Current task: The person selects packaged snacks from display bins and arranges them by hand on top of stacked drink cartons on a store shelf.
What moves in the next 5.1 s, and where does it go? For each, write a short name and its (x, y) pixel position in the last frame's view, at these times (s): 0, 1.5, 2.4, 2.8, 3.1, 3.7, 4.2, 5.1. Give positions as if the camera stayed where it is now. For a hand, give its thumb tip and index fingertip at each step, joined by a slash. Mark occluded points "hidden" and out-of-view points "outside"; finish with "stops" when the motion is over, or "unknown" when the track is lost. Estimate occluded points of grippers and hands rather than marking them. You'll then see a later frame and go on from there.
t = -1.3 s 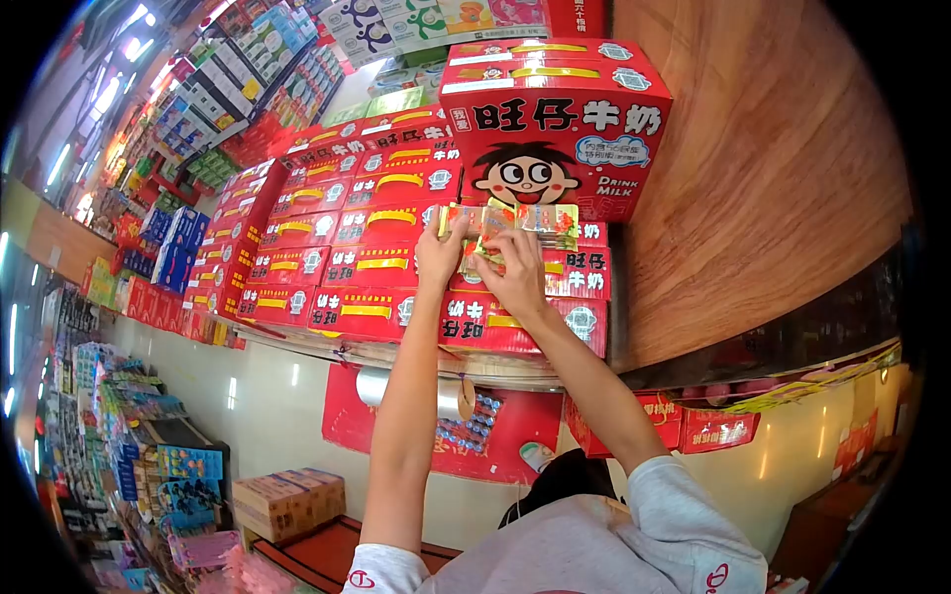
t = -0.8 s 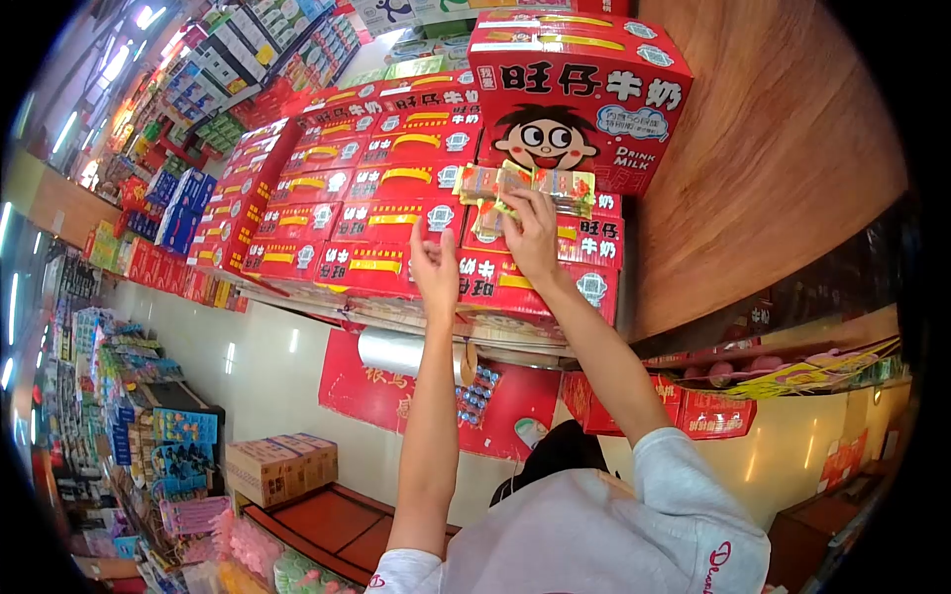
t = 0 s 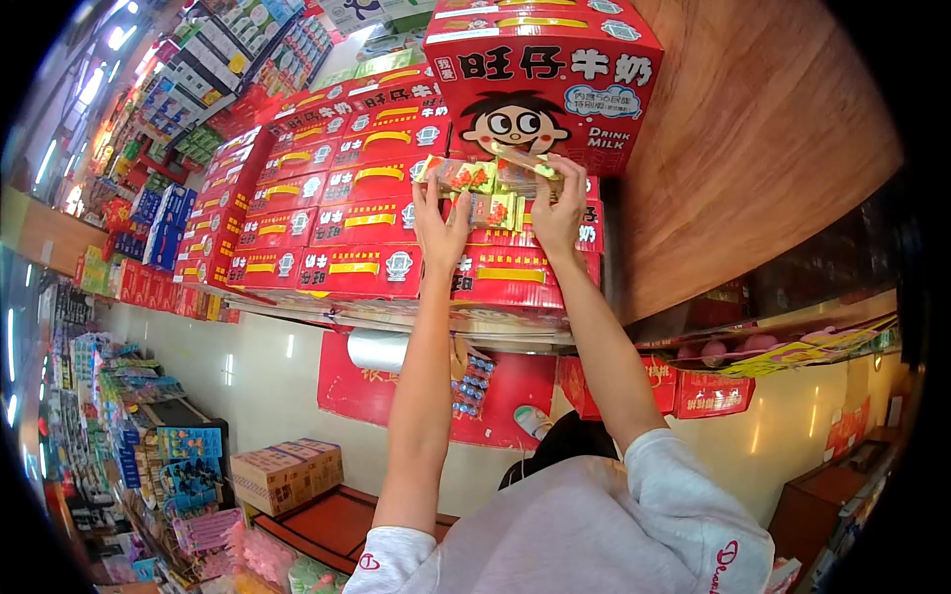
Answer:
yellow-edged snack packet: (520, 157) (499, 167) (498, 174) (518, 185) stops
left hand: (469, 197)/(433, 172) (463, 199)/(429, 186) (493, 256)/(441, 230) (475, 410)/(450, 399) (490, 460)/(472, 446) (483, 512)/(474, 504) (479, 582)/(471, 576) outside
right hand: (544, 177)/(551, 166) (512, 187)/(520, 171) (526, 186)/(535, 174) (527, 241)/(527, 235) (475, 459)/(464, 458) (491, 514)/(478, 511) (486, 573)/(478, 576) outside

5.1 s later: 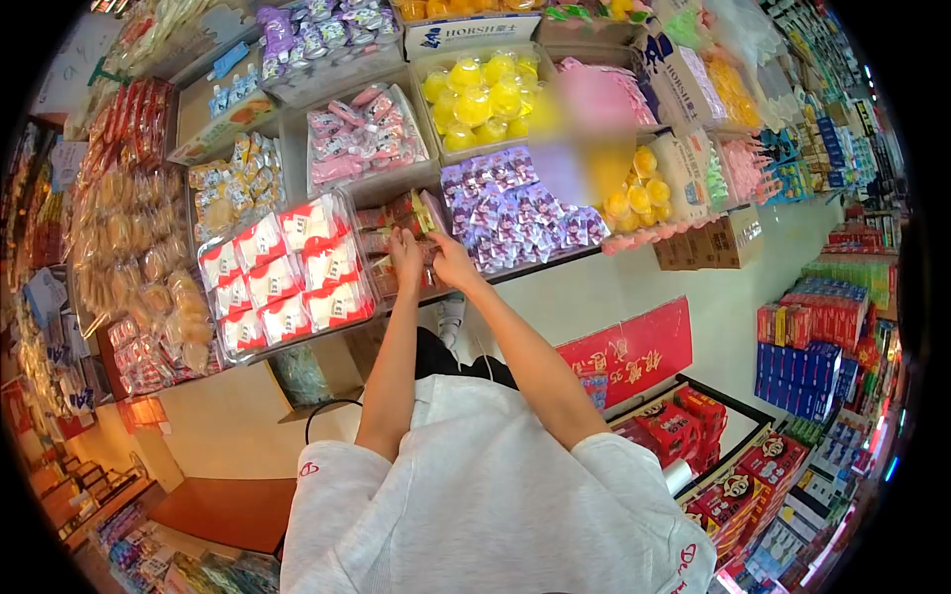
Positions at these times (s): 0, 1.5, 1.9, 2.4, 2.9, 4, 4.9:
yellow-edged snack packet: (418, 247) (580, 310) (632, 410) (636, 468) (644, 525) (648, 588) (647, 586)
left hand: (405, 231)/(398, 227) (562, 277)/(550, 289) (625, 390)/(619, 387) (633, 448)/(629, 445) (640, 511)/(644, 506) (653, 577)/(658, 573) (644, 578)/(653, 574)
right hand: (439, 253)/(428, 233) (580, 322)/(587, 322) (626, 416)/(633, 415) (630, 474)/(633, 473) (632, 528)/(634, 534) (639, 587)/(638, 593) (639, 585)/(635, 590)

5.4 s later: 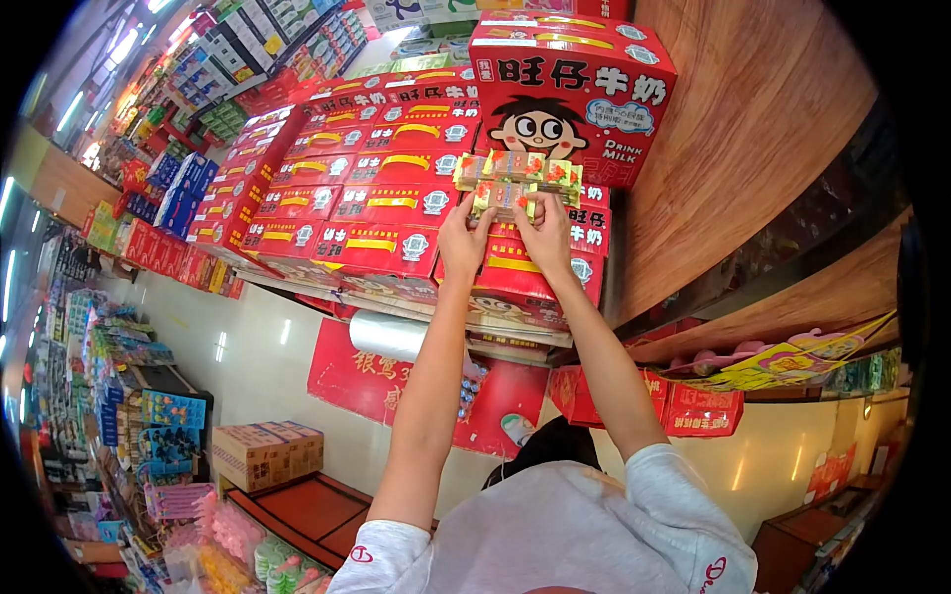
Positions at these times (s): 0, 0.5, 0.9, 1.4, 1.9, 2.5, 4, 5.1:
yellow-edged snack packet: (505, 198) (526, 224) stops
left hand: (495, 213)/(474, 195) (483, 302)/(453, 279) (457, 447)/(451, 442) (423, 531)/(418, 527) (414, 582)/(408, 576) (423, 562)/(415, 555) outside outside
right hand: (518, 211)/(530, 202) (535, 229)/(538, 230) (451, 447)/(445, 445) (430, 536)/(424, 534) (440, 583)/(436, 583) (434, 568)/(430, 566) outside outside

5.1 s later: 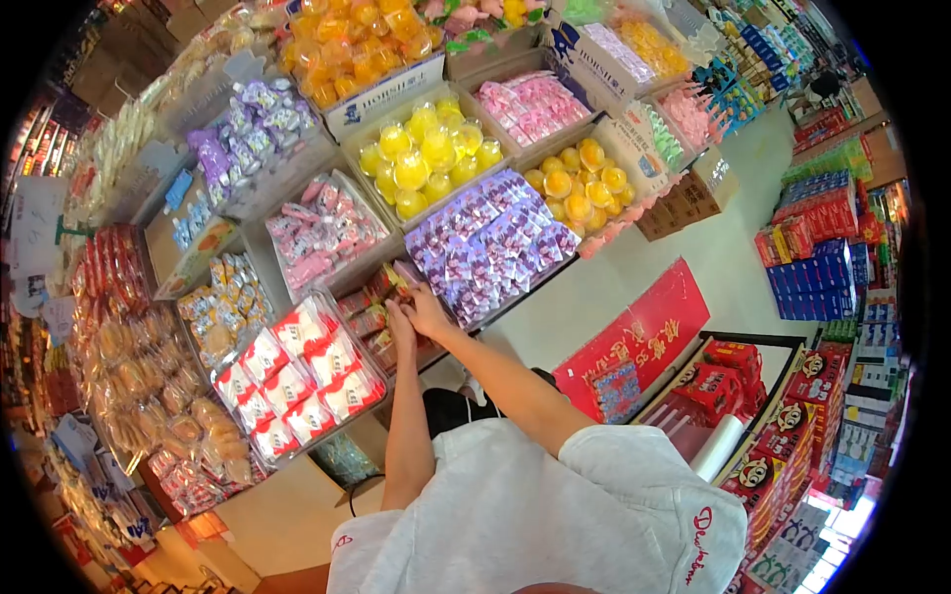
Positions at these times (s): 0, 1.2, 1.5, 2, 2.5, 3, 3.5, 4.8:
yellow-edged snack packet: (398, 288) (601, 346) (662, 392) (686, 453) (662, 482) (687, 504) (736, 541) (736, 546)
left hand: (385, 300)/(404, 294) (587, 331)/(582, 336) (648, 378)/(640, 383) (679, 434)/(669, 443) (663, 466)/(652, 472) (686, 490)/(682, 491) (736, 527)/(741, 524) (728, 540)/(736, 544)
right hand: (402, 307)/(406, 297) (605, 361)/(608, 360) (661, 404)/(663, 406) (682, 462)/(681, 469) (652, 490)/(649, 496) (675, 512)/(673, 516) (726, 544)/(727, 548) (723, 543)/(731, 548)

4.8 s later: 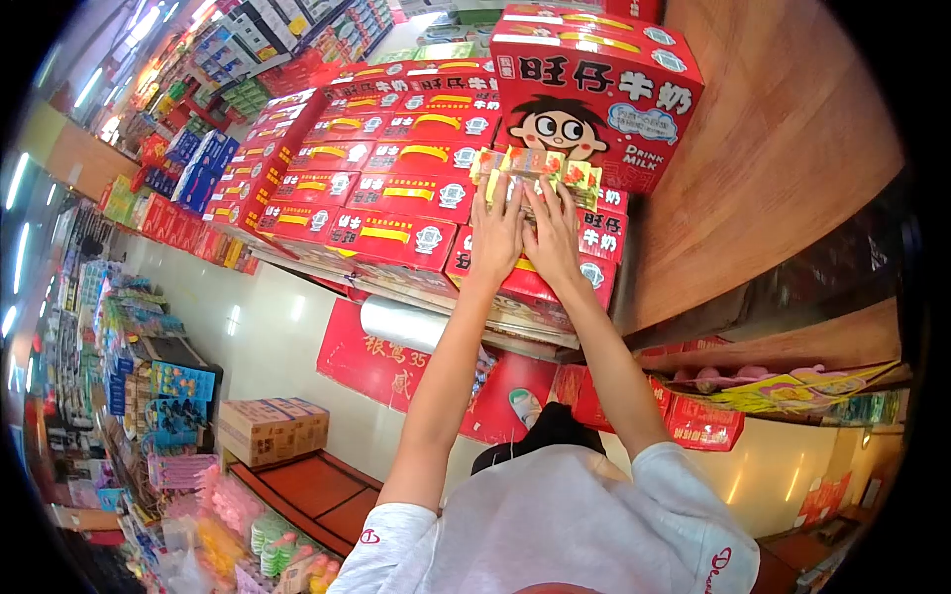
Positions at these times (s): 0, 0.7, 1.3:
yellow-edged snack packet: (522, 193) (521, 195) (528, 215)
left hand: (521, 215)/(519, 183) (513, 225)/(507, 189) (457, 436)/(443, 422)
right hand: (531, 224)/(532, 189) (532, 222)/(532, 190) (462, 432)/(455, 430)

